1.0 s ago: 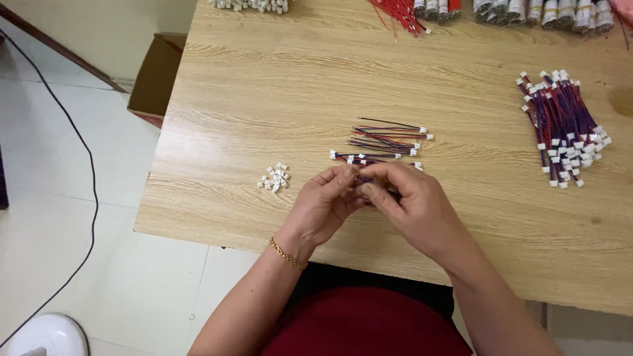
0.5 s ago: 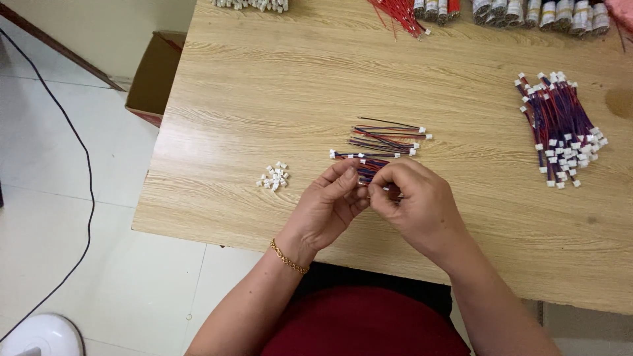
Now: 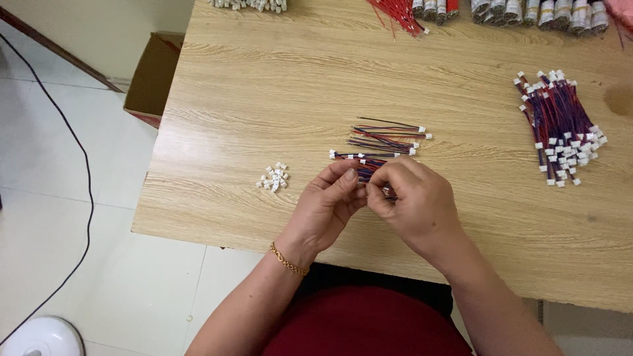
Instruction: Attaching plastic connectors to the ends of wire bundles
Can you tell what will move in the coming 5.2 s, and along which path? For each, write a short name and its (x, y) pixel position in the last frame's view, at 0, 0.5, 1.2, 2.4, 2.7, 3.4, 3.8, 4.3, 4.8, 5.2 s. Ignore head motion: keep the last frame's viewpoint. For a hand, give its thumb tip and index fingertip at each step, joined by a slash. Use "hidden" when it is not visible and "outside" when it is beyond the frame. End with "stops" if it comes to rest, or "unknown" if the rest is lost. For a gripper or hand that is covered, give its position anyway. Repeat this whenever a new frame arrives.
red, blue and black wire bundle with white connector: (376, 187) (378, 173) hidden hidden hidden hidden hidden hidden hidden hidden
red, blue and black wire bundle with white connector: (391, 127) (391, 127) (393, 106) (400, 162) (381, 165) (375, 165) (383, 172) (375, 189) (387, 183) (388, 183)
left hand: (352, 173)/(356, 164) (348, 168)/(347, 161) (349, 150)/(350, 129) (351, 165)/(352, 176) (365, 171)/(364, 177) (342, 162)/(354, 156) (357, 172)/(360, 171) (356, 185)/(357, 184) (281, 171)/(280, 164) (288, 158)/(294, 153)
right hand: (369, 182)/(375, 185) (383, 153)/(383, 146) (420, 124)/(425, 118) (440, 170)/(445, 144) (383, 173)/(381, 160) (378, 174)/(376, 173) (375, 176)/(374, 174) (371, 185)/(370, 184) stops

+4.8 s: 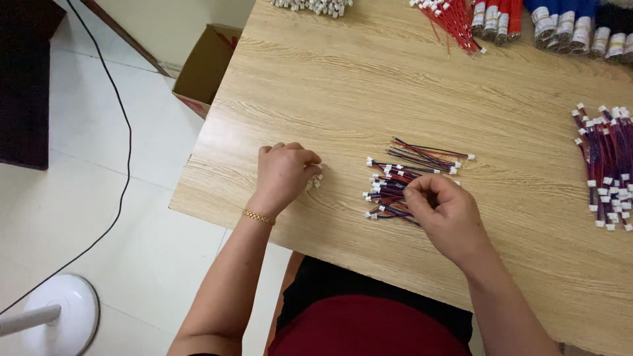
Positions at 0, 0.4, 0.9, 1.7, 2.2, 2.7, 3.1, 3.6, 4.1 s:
red, blue and black wire bundle with white connector: (427, 197) (428, 197) (428, 202) (436, 204) (438, 205) (431, 204) stops
left hand: (317, 170)/(317, 163) (325, 158)/(332, 154) (332, 167)/(329, 163) (406, 199)/(405, 183) (399, 196)/(403, 187) (394, 194)/(398, 184) (393, 194)/(398, 185) (395, 197)/(399, 188) (402, 197)/(406, 188)
right hand: (407, 194)/(406, 194) (410, 195)/(407, 196) (408, 199)/(408, 199) (416, 201)/(420, 202) (420, 200)/(425, 201) (414, 201)/(418, 201) (412, 198)/(416, 199) (413, 200)/(416, 203) (417, 200)/(420, 199)

